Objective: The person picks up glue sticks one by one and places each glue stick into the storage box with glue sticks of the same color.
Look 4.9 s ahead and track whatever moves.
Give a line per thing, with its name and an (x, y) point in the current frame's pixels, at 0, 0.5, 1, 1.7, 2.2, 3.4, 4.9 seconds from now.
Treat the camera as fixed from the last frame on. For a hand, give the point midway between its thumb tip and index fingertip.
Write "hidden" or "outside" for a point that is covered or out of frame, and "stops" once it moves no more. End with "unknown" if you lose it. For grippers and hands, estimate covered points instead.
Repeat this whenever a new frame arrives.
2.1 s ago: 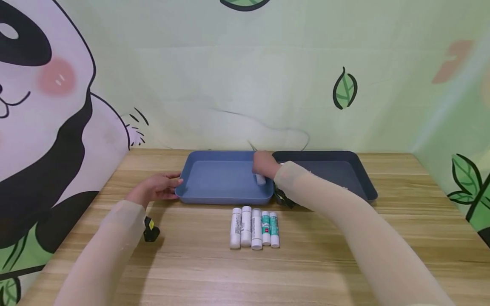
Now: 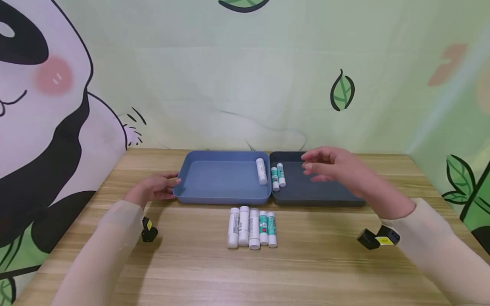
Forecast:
green and white glue stick: (271, 229) (271, 229) (271, 229) (271, 229) (271, 228) (280, 224) (305, 145)
right hand: (294, 162) (288, 193) (275, 217) (269, 218) (267, 217) (272, 211) (295, 140)

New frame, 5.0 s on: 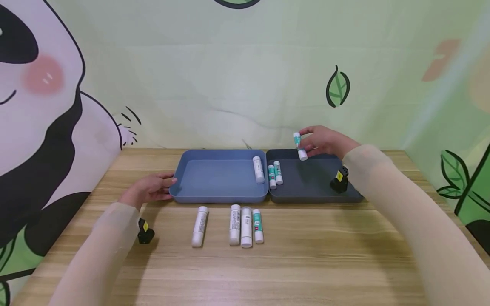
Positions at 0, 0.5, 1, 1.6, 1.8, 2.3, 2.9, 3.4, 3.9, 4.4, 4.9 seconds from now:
green and white glue stick: (300, 146) (296, 159) (291, 164) (286, 170) stops
right hand: (290, 142) (288, 154) (283, 160) (278, 165) (278, 166) (278, 165) (279, 152) (282, 151) (270, 189) (260, 208) (254, 212)

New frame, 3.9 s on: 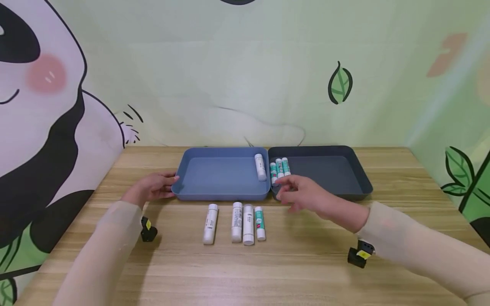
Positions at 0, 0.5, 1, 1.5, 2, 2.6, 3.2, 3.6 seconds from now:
green and white glue stick: (260, 223) (260, 223) (259, 223) (262, 223) (265, 221) (268, 195) (286, 149) (294, 126)
right hand: (271, 188) (261, 206) (255, 210) (255, 213) (258, 209) (263, 182) (278, 141) (286, 119)

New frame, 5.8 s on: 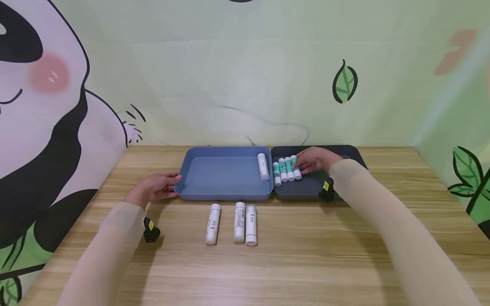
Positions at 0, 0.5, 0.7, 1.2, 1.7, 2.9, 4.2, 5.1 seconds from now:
right hand: (287, 161) (287, 162) (287, 162) (288, 161) (289, 149) (265, 194) (249, 208) (252, 209)

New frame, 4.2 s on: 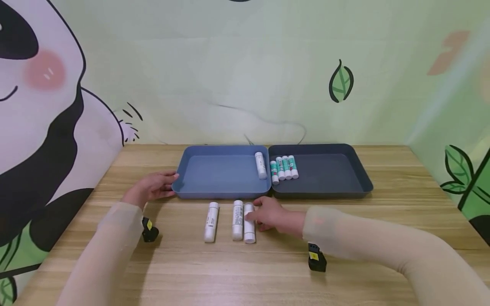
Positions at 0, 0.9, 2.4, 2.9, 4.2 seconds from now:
white glue stick: (250, 223) (256, 224) (249, 142) (251, 154) (253, 164)
right hand: (247, 207) (249, 207) (242, 133) (244, 147) (249, 157)

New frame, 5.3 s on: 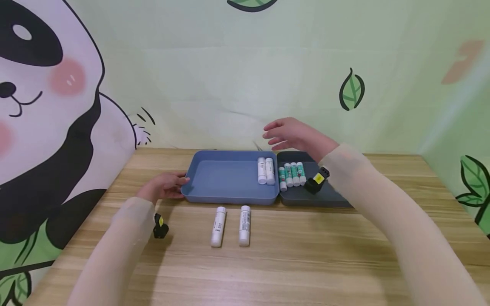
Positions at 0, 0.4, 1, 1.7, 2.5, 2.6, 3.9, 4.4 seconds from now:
white glue stick: (245, 225) (245, 225) (245, 225) (245, 225) (245, 224) (245, 225) (247, 228) (247, 205)
right hand: (260, 135) (273, 140) (278, 166) (261, 205) (246, 208) (245, 209) (240, 211) (242, 190)

